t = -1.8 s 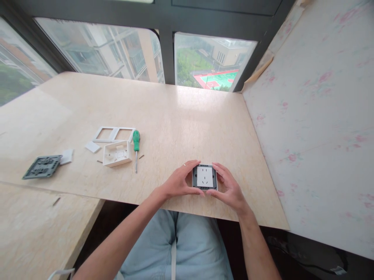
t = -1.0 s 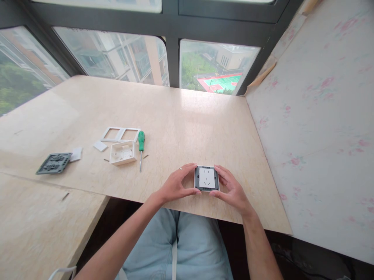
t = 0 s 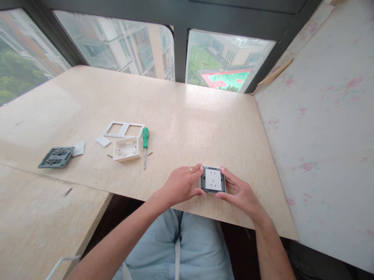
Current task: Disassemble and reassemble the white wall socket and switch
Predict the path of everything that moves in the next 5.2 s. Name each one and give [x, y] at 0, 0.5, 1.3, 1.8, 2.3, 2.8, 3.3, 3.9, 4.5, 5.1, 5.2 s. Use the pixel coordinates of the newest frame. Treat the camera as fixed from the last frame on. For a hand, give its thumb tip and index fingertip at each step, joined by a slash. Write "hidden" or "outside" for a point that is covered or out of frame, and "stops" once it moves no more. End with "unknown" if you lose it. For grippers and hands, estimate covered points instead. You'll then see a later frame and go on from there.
small metal screw: [68, 191] [68, 191] [68, 191] [68, 191] [68, 191] hidden hidden [226, 176] [224, 179] stops
left hand: [206, 196]/[206, 170] [206, 196]/[204, 170] [206, 197]/[203, 168] [204, 198]/[204, 171] [204, 187]/[202, 173] [206, 192]/[202, 180] [202, 194]/[202, 173] [201, 192]/[198, 166] [213, 194]/[214, 164] stops
right hand: [217, 193]/[220, 168] [217, 194]/[221, 170] [217, 194]/[221, 171] [234, 183]/[234, 174] [95, 194]/[87, 189] [68, 195]/[74, 198] [98, 190]/[96, 190] [229, 176]/[227, 173] [230, 180]/[224, 181] [228, 182]/[219, 180] [228, 182]/[220, 180]

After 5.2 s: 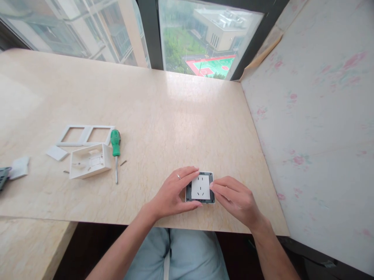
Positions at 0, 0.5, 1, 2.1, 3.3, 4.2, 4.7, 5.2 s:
left hand: [200, 204]/[202, 172] [201, 205]/[203, 172] [202, 205]/[202, 173] [202, 207]/[202, 174] [202, 207]/[202, 174] [70, 176]/[76, 170] [60, 180]/[69, 177] [39, 180]/[44, 182]
right hand: [217, 190]/[208, 190] [220, 191]/[210, 188] [219, 193]/[209, 189] [218, 195]/[209, 189] [220, 194]/[225, 173] [207, 205]/[215, 172] stops

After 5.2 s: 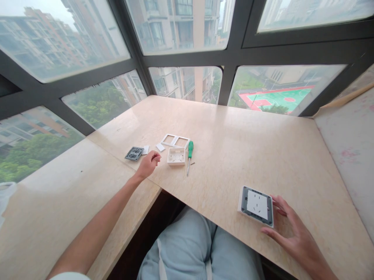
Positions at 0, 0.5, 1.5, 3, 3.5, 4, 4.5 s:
left hand: [160, 156]/[160, 158] [219, 178]/[217, 176] [246, 189]/[251, 196] [245, 191]/[252, 198] [242, 192]/[253, 199] [246, 197]/[253, 199] [246, 198]/[253, 201]

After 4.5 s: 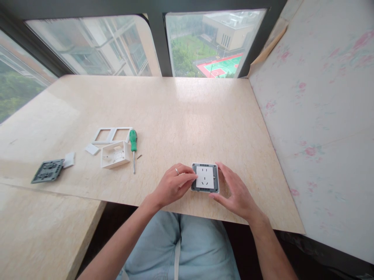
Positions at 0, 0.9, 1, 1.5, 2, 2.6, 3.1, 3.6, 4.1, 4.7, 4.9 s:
left hand: [192, 179]/[198, 180] [191, 183]/[197, 178] [191, 184]/[198, 179] [196, 194]/[195, 167] [199, 196]/[198, 162] [198, 194]/[200, 164] stops

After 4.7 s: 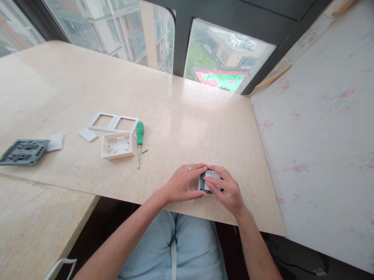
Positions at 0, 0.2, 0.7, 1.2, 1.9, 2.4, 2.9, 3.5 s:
right hand: [209, 182]/[203, 180] [210, 183]/[205, 176] [213, 195]/[222, 170] [213, 195]/[223, 170] [221, 191]/[222, 178] [222, 190]/[222, 180] [220, 190]/[224, 176] [214, 195]/[224, 171]

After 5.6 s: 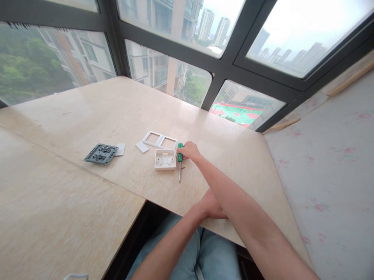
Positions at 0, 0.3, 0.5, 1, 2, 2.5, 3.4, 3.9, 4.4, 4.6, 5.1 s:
green-handled screwdriver: [181, 157] [192, 149] [215, 149] [307, 183] [305, 203] [301, 203] [303, 201] [301, 201] [298, 202] [299, 205] [303, 206]
right hand: [178, 152]/[181, 151] [190, 143]/[193, 144] [211, 141]/[213, 142] [302, 177]/[301, 169] [297, 206]/[301, 198] [294, 205]/[297, 198] [302, 207]/[291, 184] [292, 196]/[303, 206] [289, 202]/[278, 193] [297, 209]/[284, 196] [292, 205]/[290, 195]

